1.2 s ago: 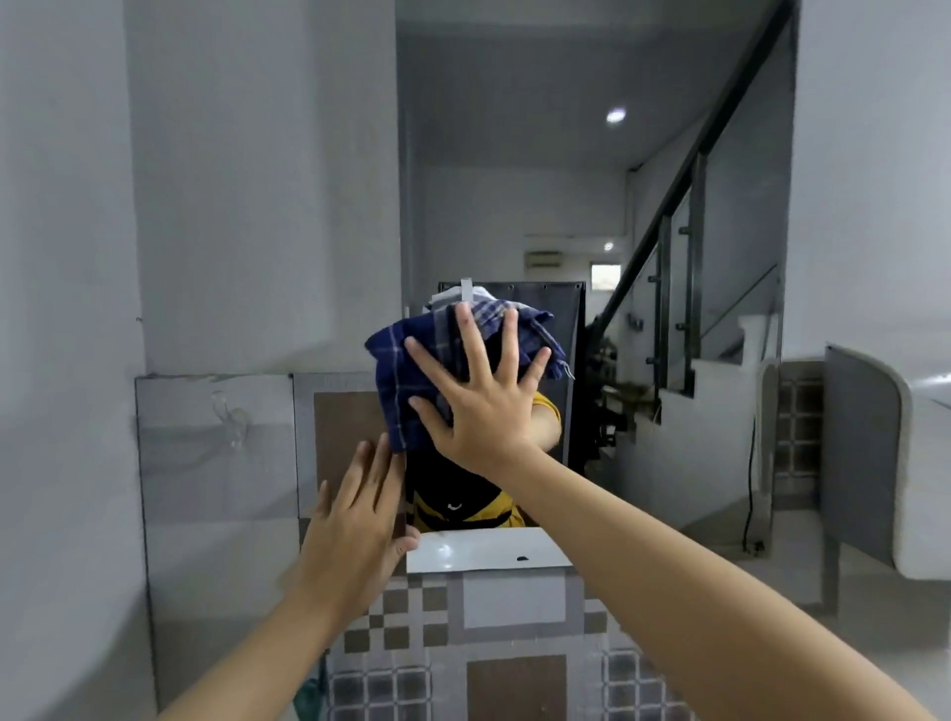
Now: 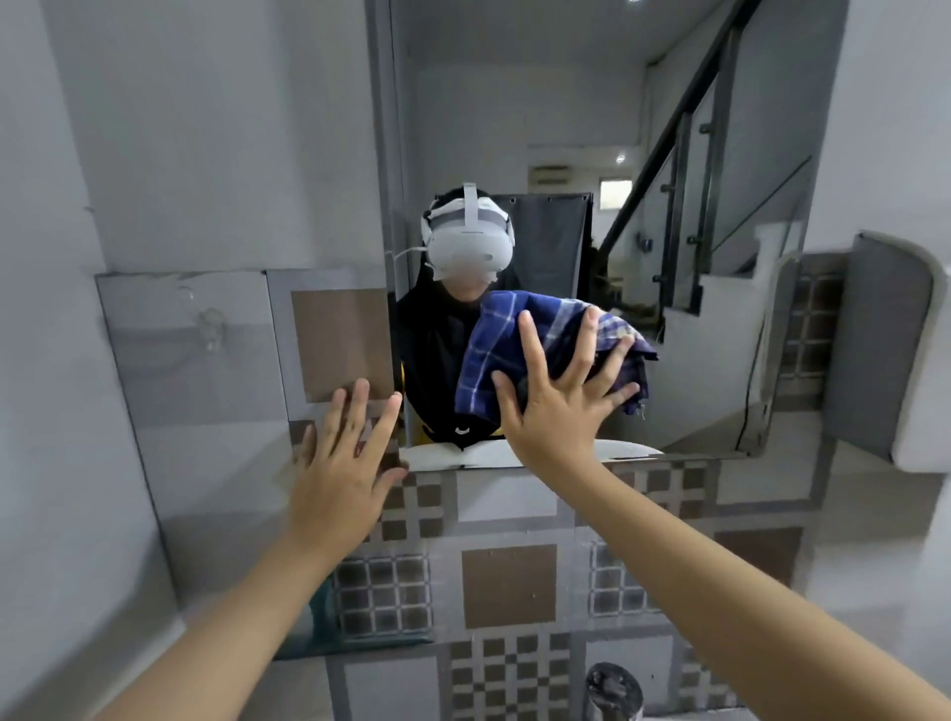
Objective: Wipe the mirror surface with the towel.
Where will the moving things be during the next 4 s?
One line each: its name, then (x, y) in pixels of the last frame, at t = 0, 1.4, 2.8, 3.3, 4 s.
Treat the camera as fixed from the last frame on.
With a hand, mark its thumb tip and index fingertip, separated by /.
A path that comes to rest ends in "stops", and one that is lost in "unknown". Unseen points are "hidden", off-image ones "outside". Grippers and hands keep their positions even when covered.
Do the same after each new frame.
blue plaid towel: (547, 354) (520, 427) (264, 516) (253, 502) (204, 359)
left hand: (404, 468)/(390, 397) (351, 473)/(316, 396) (242, 460)/(249, 416) (207, 432)/(220, 424) (136, 292)/(158, 272)
right hand: (500, 371)/(528, 316) (479, 423)/(535, 387) (279, 433)/(254, 443) (294, 405)/(262, 405) (218, 296)/(212, 275)

